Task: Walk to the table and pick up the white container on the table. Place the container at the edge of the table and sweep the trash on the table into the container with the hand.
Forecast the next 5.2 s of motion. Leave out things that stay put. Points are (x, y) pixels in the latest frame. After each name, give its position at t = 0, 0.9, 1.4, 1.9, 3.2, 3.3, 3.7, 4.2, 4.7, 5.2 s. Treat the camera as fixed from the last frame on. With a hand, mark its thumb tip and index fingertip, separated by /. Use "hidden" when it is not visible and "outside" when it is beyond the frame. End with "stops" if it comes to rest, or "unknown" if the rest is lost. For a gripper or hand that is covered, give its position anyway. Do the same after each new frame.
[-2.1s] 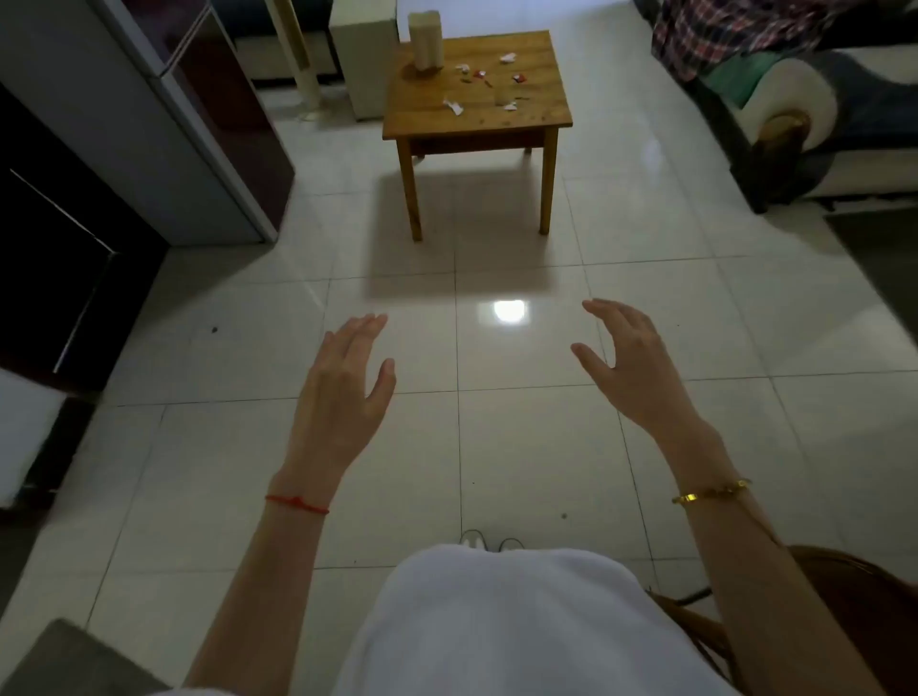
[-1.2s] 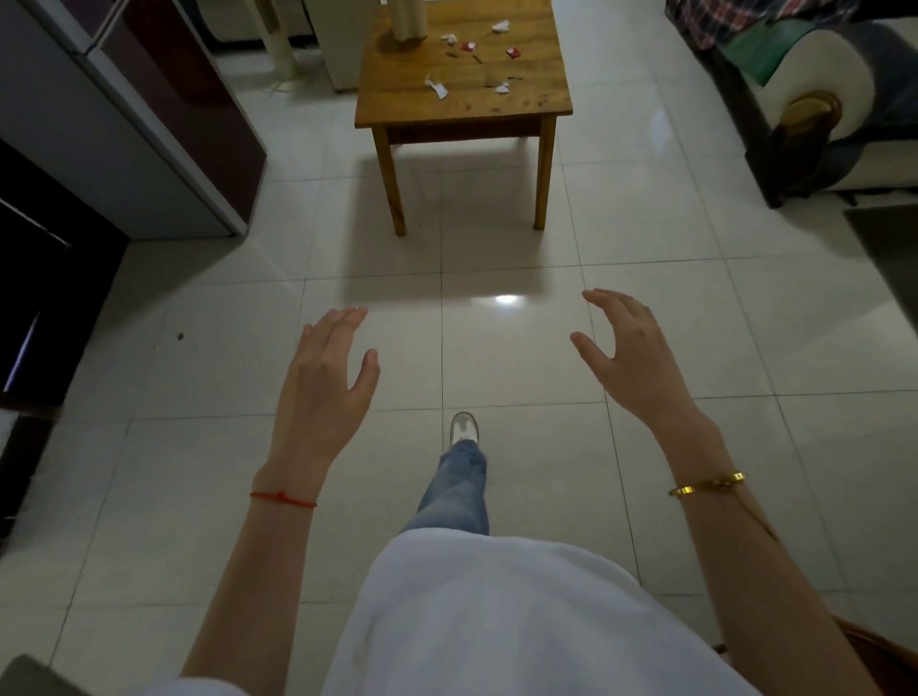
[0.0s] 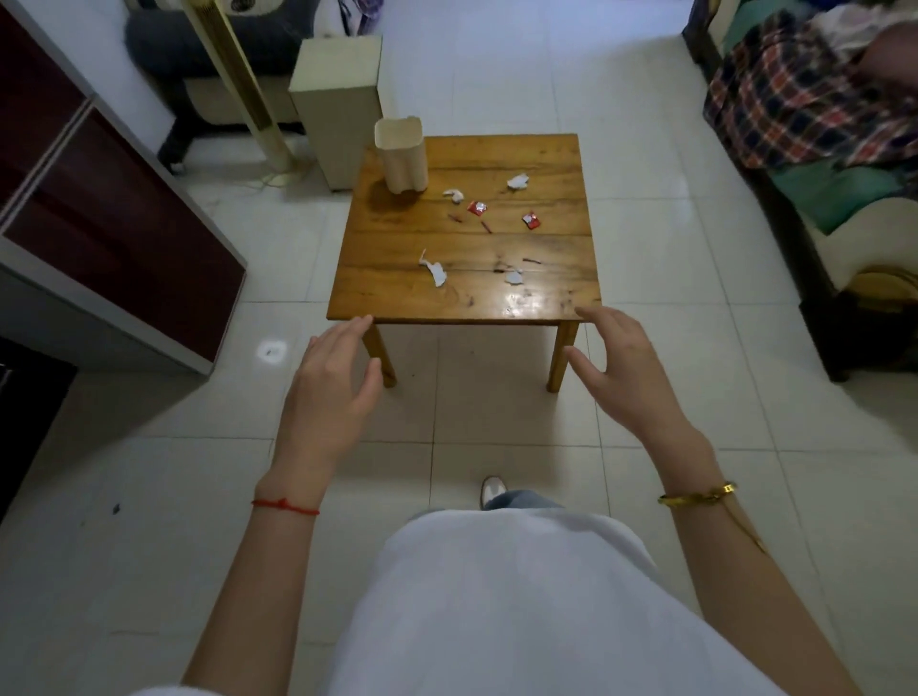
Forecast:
white plastic container: (402, 154) (402, 154) (402, 154) (401, 155) (479, 274) (488, 292) (505, 342) (500, 358) (481, 357) (461, 351)
thin red wrapper strip: (532, 260) (532, 260) (532, 260) (532, 260) (532, 260) (532, 260) (532, 260) (516, 264) (484, 302) (452, 341)
left hand: (376, 360)/(368, 315) (348, 116)/(343, 97) (369, 99)/(357, 91) (385, 147)/(380, 148) (450, 265)/(456, 265) (458, 282)/(464, 280) (477, 337)/(483, 334) (474, 353)/(479, 348) (463, 351)/(465, 348) (435, 350)/(439, 346)
right hand: (569, 349)/(578, 310) (469, 117)/(477, 98) (455, 100)/(465, 88) (460, 133)/(467, 123) (527, 233)/(527, 222) (529, 244)/(528, 230) (528, 259)/(531, 246) (514, 275)/(516, 261) (493, 331)/(479, 319) (448, 279)/(442, 264)

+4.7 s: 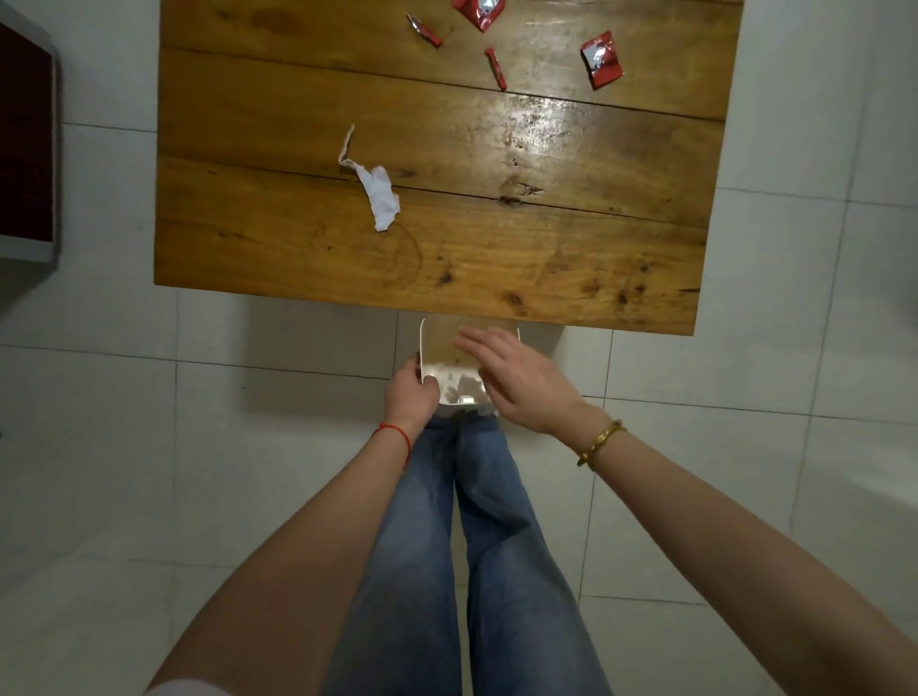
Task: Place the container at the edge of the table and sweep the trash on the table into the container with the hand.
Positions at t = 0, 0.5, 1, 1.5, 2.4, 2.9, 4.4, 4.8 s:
white plastic container: (462, 364) (424, 352) (398, 360) (400, 372) (624, 419) outside outside outside
long torn white tissue: (377, 194) (376, 192) (375, 323) hidden hidden hidden hidden hidden
thin red wrapper strip: (477, 268) (410, 340) (386, 338) (384, 361) (604, 395) outside outside outside
left hand: (429, 379)/(435, 358) (377, 375)/(386, 353) (361, 377)/(372, 351) (347, 401)/(360, 372) (561, 420)/(563, 374) outside/(896, 351) outside (910, 8)/(841, 38)
right hand: (486, 372)/(462, 337) (403, 233)/(392, 187) (408, 360)/(386, 335) (435, 355)/(432, 316) (763, 490)/(778, 439) outside outside outside

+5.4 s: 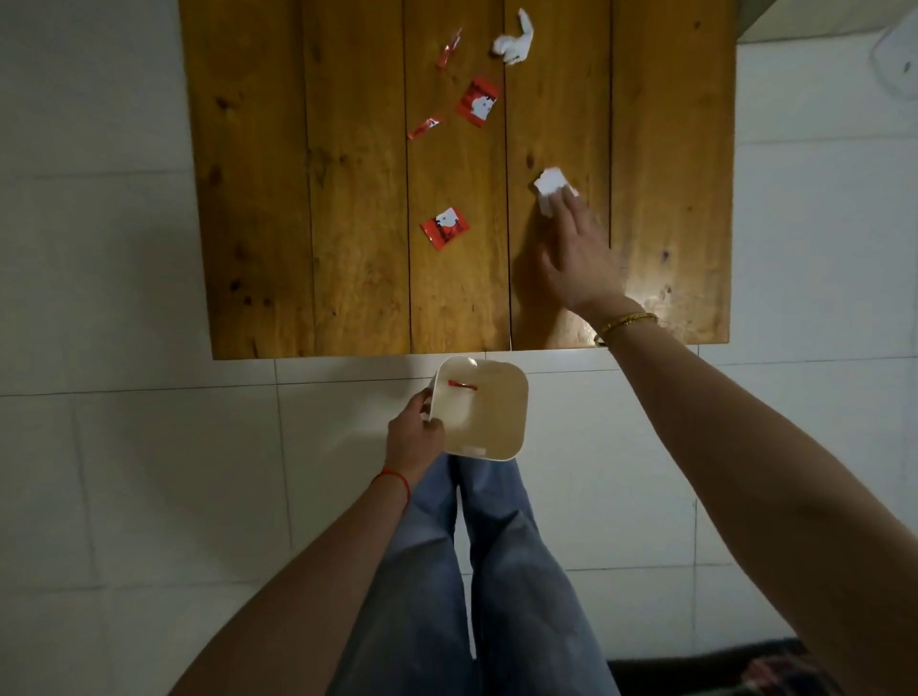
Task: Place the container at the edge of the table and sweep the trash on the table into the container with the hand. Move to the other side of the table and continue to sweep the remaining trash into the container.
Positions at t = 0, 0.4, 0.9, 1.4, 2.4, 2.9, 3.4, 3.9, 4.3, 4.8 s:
white plastic container: (479, 409) (474, 396) (466, 392) (459, 391) (450, 421) (558, 447) (916, 409) outside outside outside
thin red wrapper strip: (462, 385) (460, 378) (451, 376) (445, 371) (433, 411) (542, 433) (915, 397) outside outside outside
crumpled white tissue: (554, 188) (511, 267) hidden hidden hidden hidden hidden hidden hidden hidden
red square candy wrapper: (445, 227) (445, 227) (445, 227) (438, 293) (454, 448) (543, 476) (850, 439) outside outside outside
left hand: (431, 424)/(434, 391) (434, 418)/(434, 390) (425, 410)/(422, 386) (417, 405)/(414, 383) (390, 445)/(396, 412) (491, 448)/(499, 428) (859, 394)/(841, 376) outside outside outside
right hand: (543, 249)/(558, 195) (509, 320)/(502, 282) (479, 298)/(473, 252) (456, 329)/(439, 284) (526, 421)/(529, 378) (688, 485)/(698, 437) outside outside outside outside

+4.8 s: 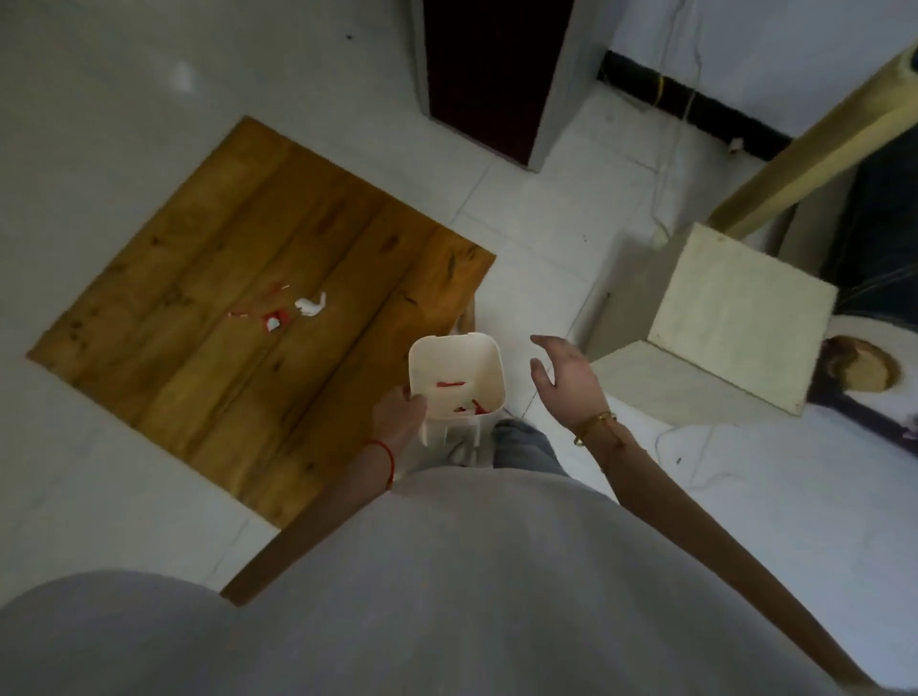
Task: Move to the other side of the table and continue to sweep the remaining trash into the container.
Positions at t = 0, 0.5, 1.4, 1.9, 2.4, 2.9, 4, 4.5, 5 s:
white plastic container: (456, 380) (433, 376) (443, 403) (437, 398) (431, 407) (432, 396) (428, 408) stops
thin red wrapper strip: (450, 383) (427, 375) (430, 402) (422, 397) (423, 396) (416, 399) hidden (409, 417) (405, 412)
red square candy wrapper: (470, 408) (457, 384) (452, 408) (443, 397) (444, 395) (438, 390) (439, 405) (431, 406) (424, 399)
curled white tissue: (310, 304) (310, 304) (310, 304) (308, 305) (406, 385) (409, 386) hidden hidden hidden
red and silver wrapper strip: (281, 287) (281, 287) (281, 287) (281, 287) (281, 287) (281, 287) hidden (422, 412) (417, 407)
left hand: (423, 401)/(425, 394) (414, 409)/(403, 400) (429, 432)/(421, 424) (422, 420)/(416, 420) (422, 415)/(420, 417) (417, 414)/(417, 414) (419, 426)/(413, 426) (413, 430)/(410, 428) (411, 426)/(408, 422)
right hand: (536, 360)/(535, 338) (467, 297)/(455, 283) (348, 310)/(327, 297) (333, 325)/(311, 312) (430, 385)/(408, 384) (317, 305)/(296, 288) (440, 403)/(414, 405) (330, 353)/(309, 341) (256, 331)/(235, 314)

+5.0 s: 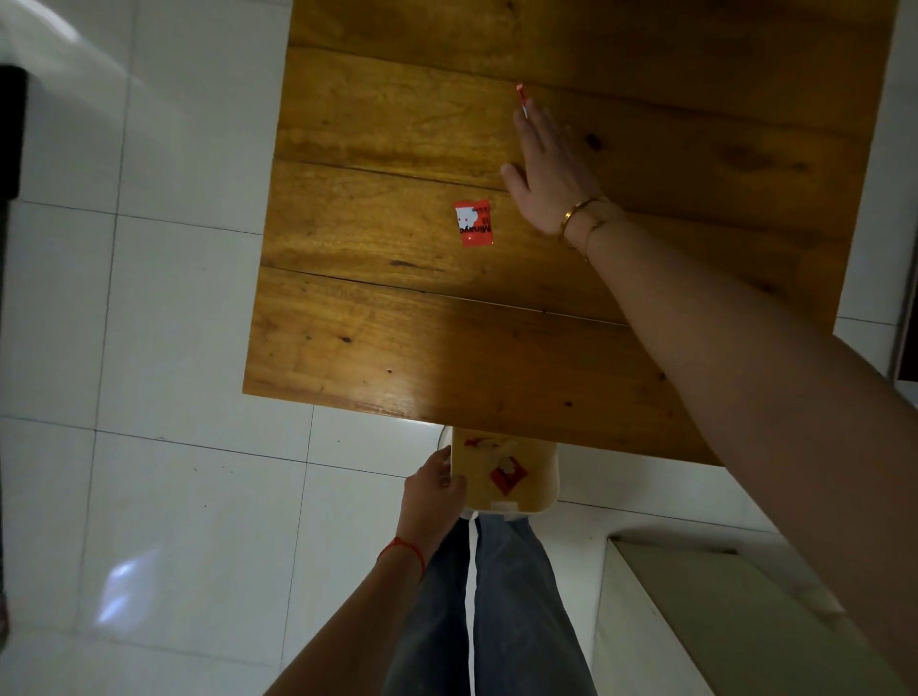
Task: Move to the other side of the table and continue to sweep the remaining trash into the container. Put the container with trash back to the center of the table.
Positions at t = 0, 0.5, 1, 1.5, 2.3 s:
white plastic container: (502, 471) (500, 469) (485, 481) (500, 519) (567, 308)
thin red wrapper strip: (476, 442) (474, 442) (475, 467) (477, 498) (541, 289)
red square candy wrapper: (508, 475) (505, 475) (507, 504) (509, 539) (589, 347)
red square candy wrapper: (475, 222) (464, 278) (481, 491) (480, 524) (543, 330)
thin red wrapper strip: (524, 100) (460, 236) (475, 455) hidden hidden
left hand: (459, 467)/(464, 449) (454, 470)/(454, 448) (454, 480)/(451, 465) (446, 538)/(447, 505) (484, 336)/(484, 304)
right hand: (507, 165)/(522, 113) (477, 309)/(466, 259) (495, 516)/(477, 467) (556, 540)/(556, 479) (727, 400)/(731, 344)

